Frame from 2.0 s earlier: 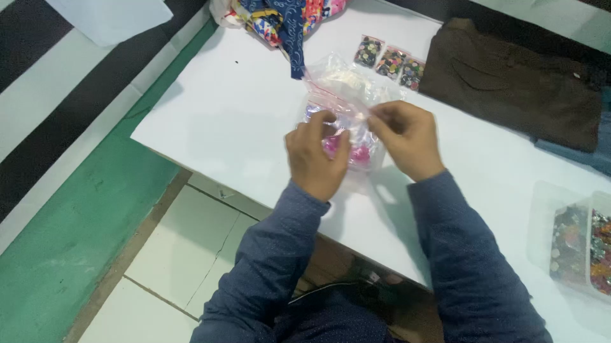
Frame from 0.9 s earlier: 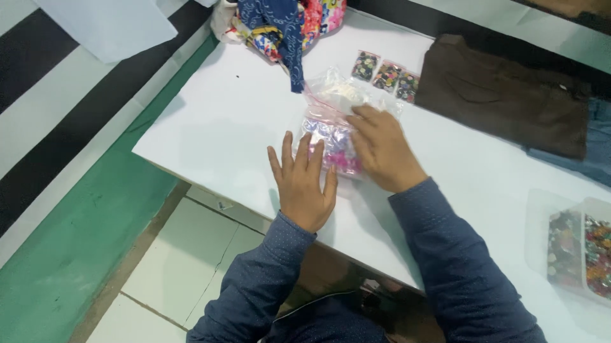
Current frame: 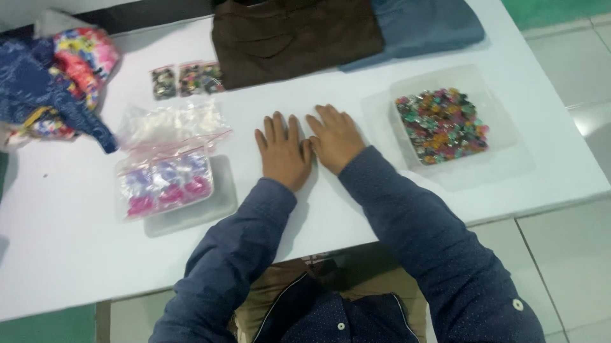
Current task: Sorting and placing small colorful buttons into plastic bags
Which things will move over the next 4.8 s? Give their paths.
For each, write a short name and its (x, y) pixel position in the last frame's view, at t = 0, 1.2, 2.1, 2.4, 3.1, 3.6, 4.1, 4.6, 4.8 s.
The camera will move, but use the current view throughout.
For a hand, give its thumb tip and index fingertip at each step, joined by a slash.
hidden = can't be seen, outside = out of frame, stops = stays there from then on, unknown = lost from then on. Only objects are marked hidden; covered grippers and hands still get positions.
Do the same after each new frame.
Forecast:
pink button: hidden hidden hidden hidden hidden (440, 97) (435, 96) (433, 99) (424, 100)
left hand: (308, 142)/(293, 119) (420, 116)/(431, 117) (419, 112)/(438, 94) (422, 114)/(437, 101) (422, 114)/(436, 102) (442, 105)/(441, 98) (431, 105)/(431, 99) (427, 107)/(432, 99) (422, 109)/(425, 98)
right hand: (313, 138)/(307, 118) (474, 118)/(467, 106) (454, 104)/(448, 96) (465, 98)/(457, 94) (452, 107)/(447, 101) (451, 110)/(449, 82) (446, 112)/(435, 105) (440, 105)/(436, 96) (434, 104)/(428, 96)

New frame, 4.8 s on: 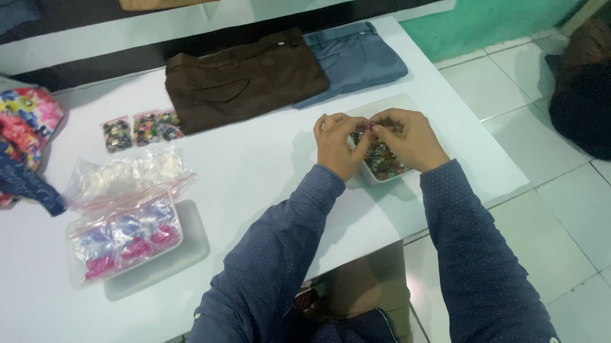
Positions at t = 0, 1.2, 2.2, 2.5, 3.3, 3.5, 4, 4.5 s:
pink button: (368, 125) (249, 150) stops
pink button: (372, 126) (253, 148) (258, 150) stops
left hand: (367, 133)/(368, 123) (245, 156)/(247, 151) (327, 158)/(335, 149) (397, 150)/(410, 144) (365, 139)/(377, 134) (360, 144)/(372, 140) (368, 138)/(377, 140) (386, 129)/(392, 116)
right hand: (376, 128)/(370, 122) (253, 152)/(248, 148) (354, 169)/(350, 158) (419, 159)/(425, 172) (412, 158)/(411, 167) (399, 157)/(391, 159) (406, 140)/(397, 133) (398, 125)/(394, 116)

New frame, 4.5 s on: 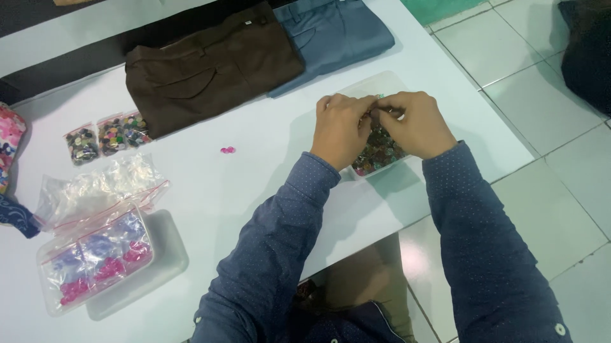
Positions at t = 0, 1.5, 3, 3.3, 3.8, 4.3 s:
pink button: (372, 108) hidden (223, 156) (220, 157) (226, 161) (230, 162)
left hand: (366, 120)/(372, 104) (352, 117)/(362, 107) (220, 166)/(217, 155) (214, 165)/(208, 154) (217, 169)/(211, 162) (218, 171)/(215, 168)
right hand: (379, 115)/(375, 104) (365, 119)/(362, 110) (223, 163)/(224, 159) (223, 163)/(224, 159) (226, 165)/(224, 153) (232, 169)/(229, 158)

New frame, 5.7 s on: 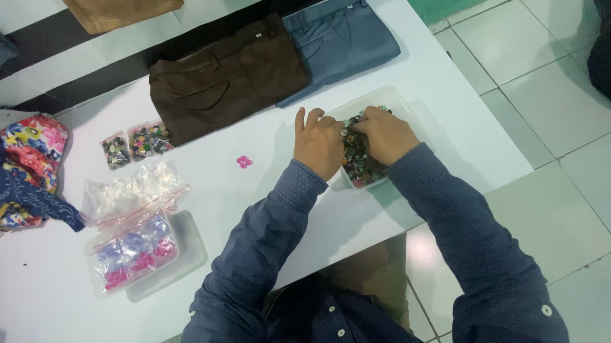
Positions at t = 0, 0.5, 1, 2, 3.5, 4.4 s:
left hand: (336, 137)/(340, 129) (324, 135)/(334, 124) (329, 135)/(334, 125) (329, 131)/(331, 126) (346, 139)/(348, 137) (324, 139)/(327, 132)
right hand: (370, 142)/(359, 132) (364, 131)/(363, 130) (354, 128)/(351, 124) (369, 144)/(361, 140) (373, 126)/(371, 122) (334, 138)/(330, 131)

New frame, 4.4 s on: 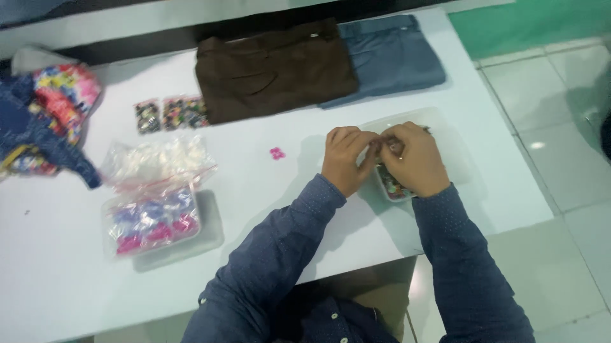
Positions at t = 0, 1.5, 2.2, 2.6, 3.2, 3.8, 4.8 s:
left hand: (373, 146)/(379, 139) (275, 174)/(271, 169) (274, 172)/(268, 169) (265, 172)/(263, 158) (270, 172)/(265, 156) (275, 176)/(268, 159) (324, 196)/(334, 184)
right hand: (384, 147)/(381, 140) (277, 173)/(281, 169) (277, 173)/(281, 170) (280, 171)/(281, 162) (281, 169)/(280, 160) (287, 170)/(282, 158) (422, 167)/(422, 165)

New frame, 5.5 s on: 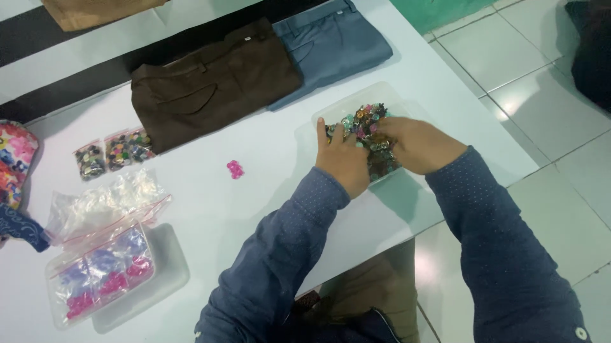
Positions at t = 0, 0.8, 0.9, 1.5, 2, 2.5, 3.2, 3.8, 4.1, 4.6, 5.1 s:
pink button: hidden hidden hidden (346, 112) (347, 115) (348, 119) (253, 171) (229, 181) stops
pink button: hidden hidden hidden hidden hidden (360, 121) (261, 171) (239, 178) (235, 182) (233, 181) (239, 184)
left hand: (360, 168)/(361, 157) (351, 131)/(354, 118) (358, 129)/(360, 113) (343, 119)/(348, 109) (342, 130)/(347, 125) (341, 129)/(346, 121) (253, 181)/(251, 169) (232, 190)/(227, 183) (230, 188)/(226, 184) (224, 191)/(223, 178) (228, 189)/(220, 172)
right hand: (390, 143)/(373, 133) (372, 122)/(369, 109) (370, 114)/(369, 95) (354, 132)/(346, 118) (355, 158)/(355, 150) (363, 123)/(362, 116) (258, 176)/(253, 169) (231, 183)/(231, 176) (229, 187)/(226, 175) (228, 181)/(226, 173) (229, 173)/(222, 167)

